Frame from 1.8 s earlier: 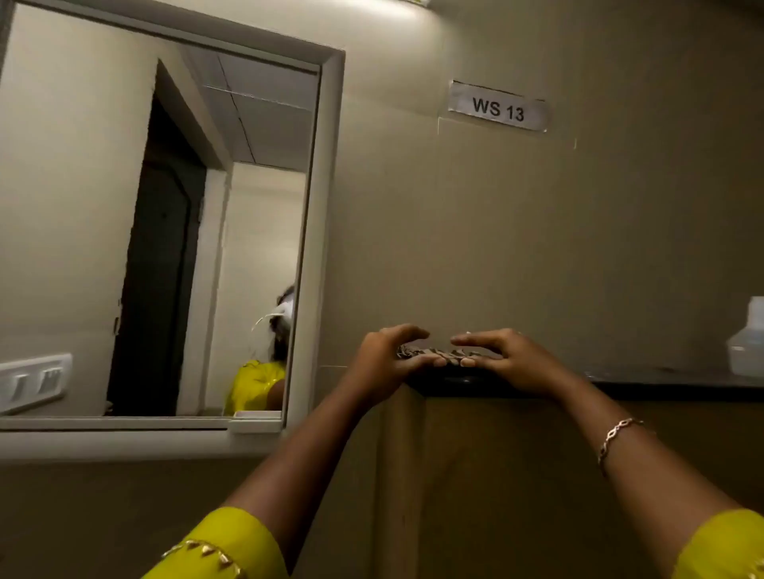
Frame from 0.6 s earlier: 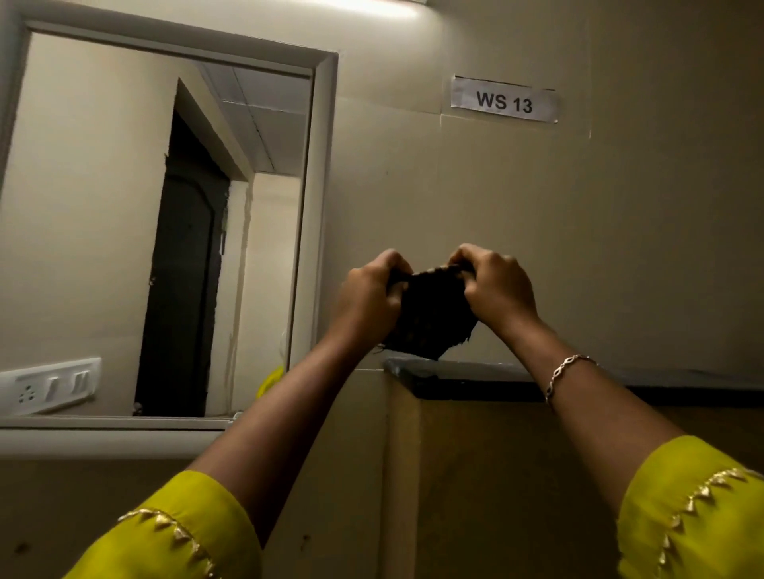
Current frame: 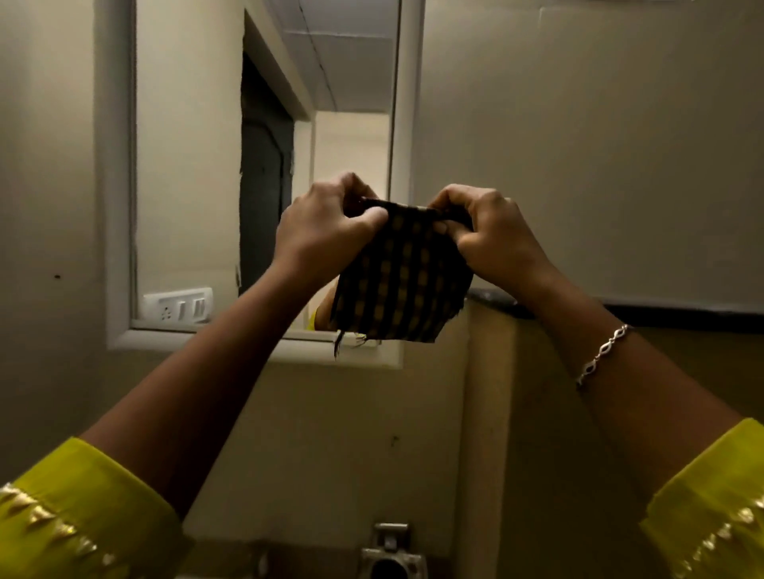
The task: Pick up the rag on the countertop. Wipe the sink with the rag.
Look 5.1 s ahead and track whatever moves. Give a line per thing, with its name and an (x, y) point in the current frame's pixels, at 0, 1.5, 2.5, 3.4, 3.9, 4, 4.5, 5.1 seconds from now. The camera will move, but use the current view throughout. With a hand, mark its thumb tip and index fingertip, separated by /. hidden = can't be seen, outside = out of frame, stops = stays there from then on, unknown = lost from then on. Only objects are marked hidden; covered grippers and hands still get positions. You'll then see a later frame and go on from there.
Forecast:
dark checkered rag: (401, 275) (97, 541) outside outside outside outside outside outside
left hand: (393, 205)/(382, 196) (104, 466)/(123, 458) outside outside outside outside outside outside
right hand: (439, 216)/(422, 216) (152, 469)/(141, 479) outside outside outside outside outside outside

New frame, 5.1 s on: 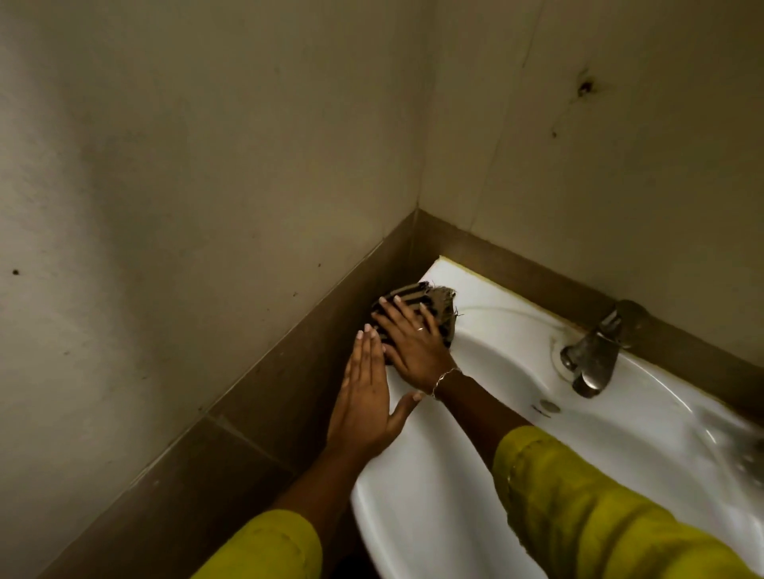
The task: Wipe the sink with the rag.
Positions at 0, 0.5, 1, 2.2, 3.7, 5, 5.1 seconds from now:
dark checkered rag: (415, 316) (504, 322) (523, 346) (403, 340) (440, 562) outside outside
left hand: (422, 386)/(371, 332) (423, 391)/(374, 333) (414, 387)/(367, 331) (353, 351)/(340, 343) (417, 555)/(391, 535) outside outside
right hand: (379, 340)/(374, 313) (470, 347)/(484, 305) (487, 402)/(500, 345) (364, 331)/(387, 298) outside/(400, 574) outside outside

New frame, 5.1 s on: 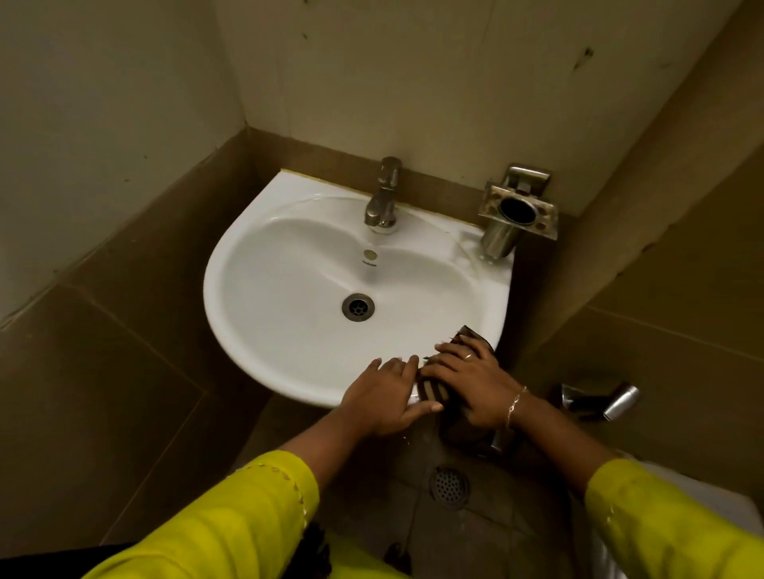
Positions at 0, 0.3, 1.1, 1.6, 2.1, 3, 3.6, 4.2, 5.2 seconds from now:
dark checkered rag: (456, 361) (458, 359) (480, 305) (476, 267) (463, 248) (411, 244) (364, 243) (270, 229) (245, 268)
left hand: (449, 399)/(414, 353) (435, 410)/(425, 346) (478, 390)/(460, 336) (436, 330)/(423, 298) (407, 296)/(398, 272) (340, 291)/(315, 295) (277, 266)/(257, 275) (256, 256)/(239, 261) (215, 246)/(209, 248)
right hand: (451, 401)/(420, 371) (431, 363)/(432, 358) (471, 314)/(493, 282) (465, 272)/(488, 263) (448, 243)/(474, 240) (385, 263)/(397, 236) (356, 264)/(348, 225) (241, 242)/(246, 217) (206, 271)/(231, 245)

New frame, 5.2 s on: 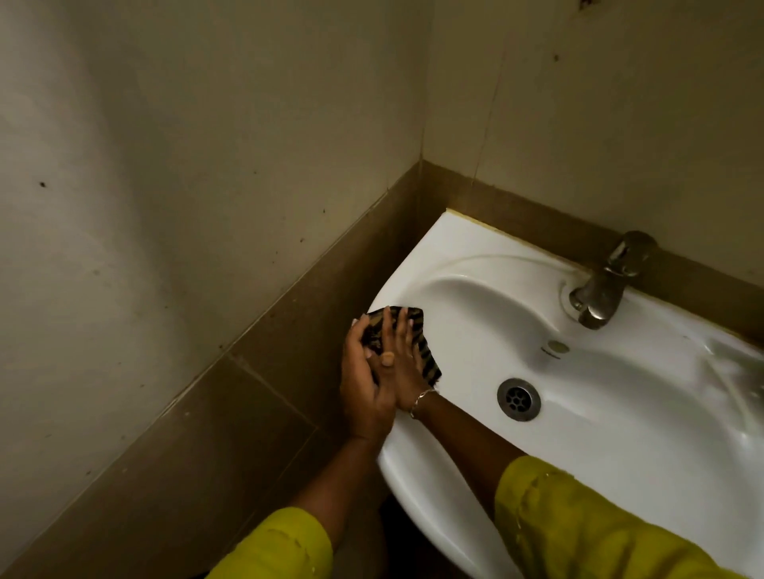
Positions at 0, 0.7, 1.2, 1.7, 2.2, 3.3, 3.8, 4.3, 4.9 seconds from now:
dark checkered rag: (402, 343) (433, 455) (508, 535) outside (701, 471) (647, 400) (624, 513) (470, 482) (412, 341)
left hand: (390, 337)/(368, 317) (436, 404)/(420, 376) (487, 443)/(458, 419) (503, 483)/(451, 422) (497, 476)/(451, 424) (475, 441)/(445, 434) (461, 425)/(435, 418) (443, 373)/(418, 347) (432, 368)/(404, 329)
right hand: (363, 346)/(386, 306) (372, 479)/(381, 413) (467, 562)/(458, 492) outside/(585, 559) (716, 508)/(670, 471) (693, 454)/(639, 406) (619, 549)/(574, 520) (472, 534)/(439, 451) (383, 374)/(376, 347)

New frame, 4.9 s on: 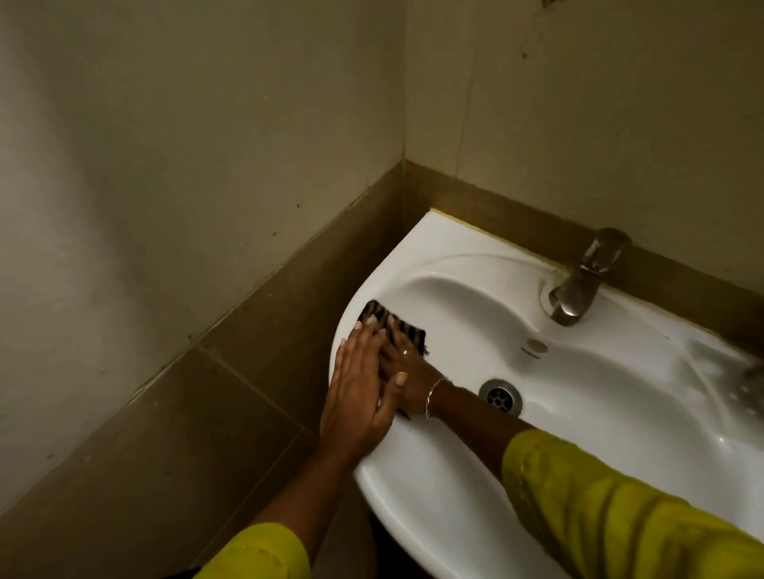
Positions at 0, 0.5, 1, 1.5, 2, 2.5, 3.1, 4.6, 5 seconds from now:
dark checkered rag: (392, 338) (419, 323) (412, 399) (477, 506) (632, 487) (578, 374) (578, 397) (424, 305) (434, 360)
left hand: (403, 363)/(380, 325) (401, 360)/(380, 329) (400, 366)/(384, 332) (411, 373)/(387, 340) (424, 379)/(379, 372) (424, 378)/(379, 376) (422, 387)/(378, 376) (421, 367)/(382, 350) (429, 374)/(388, 343)
right hand: (360, 370)/(356, 344) (386, 337)/(406, 302) (374, 427)/(382, 371) (462, 527)/(443, 476) (605, 521)/(575, 470) (614, 391)/(562, 363) (584, 416)/(566, 399) (410, 355)/(411, 304) (401, 385)/(413, 345)

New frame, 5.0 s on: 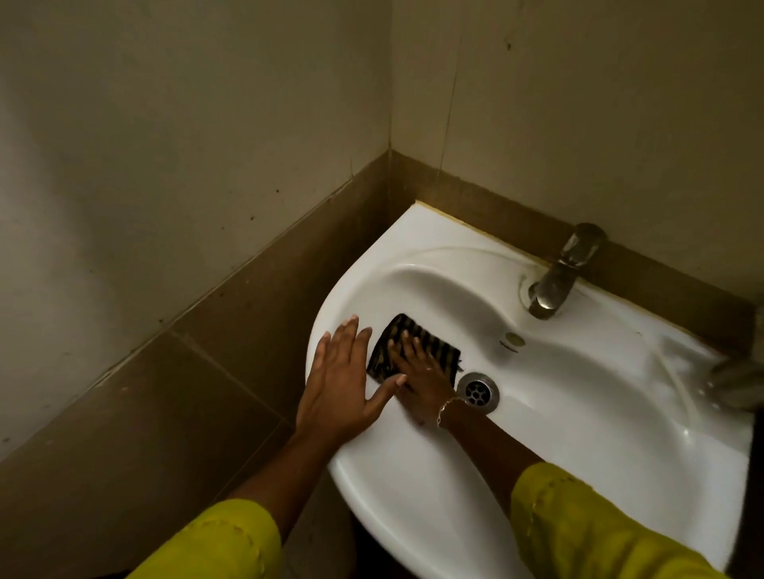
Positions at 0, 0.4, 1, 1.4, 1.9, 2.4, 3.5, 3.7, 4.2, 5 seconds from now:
dark checkered rag: (413, 352) (429, 436) (534, 429) (530, 419) (462, 410) (453, 288) (477, 309) (483, 310) (526, 354) (431, 408)
left hand: (404, 364)/(367, 334) (405, 374)/(366, 328) (402, 367)/(357, 364) (399, 363)/(356, 364) (397, 360)/(359, 361) (396, 358)/(358, 358) (400, 364)/(360, 354) (401, 363)/(358, 357) (404, 369)/(362, 343) (405, 372)/(368, 352)
right hand: (379, 376)/(393, 337) (408, 473)/(402, 410) (542, 476)/(496, 402) (510, 430)/(508, 403) (463, 397)/(446, 386) (450, 318)/(427, 300) (478, 323)/(470, 286) (486, 347)/(458, 322) (534, 393)/(521, 375) (439, 406)/(428, 394)

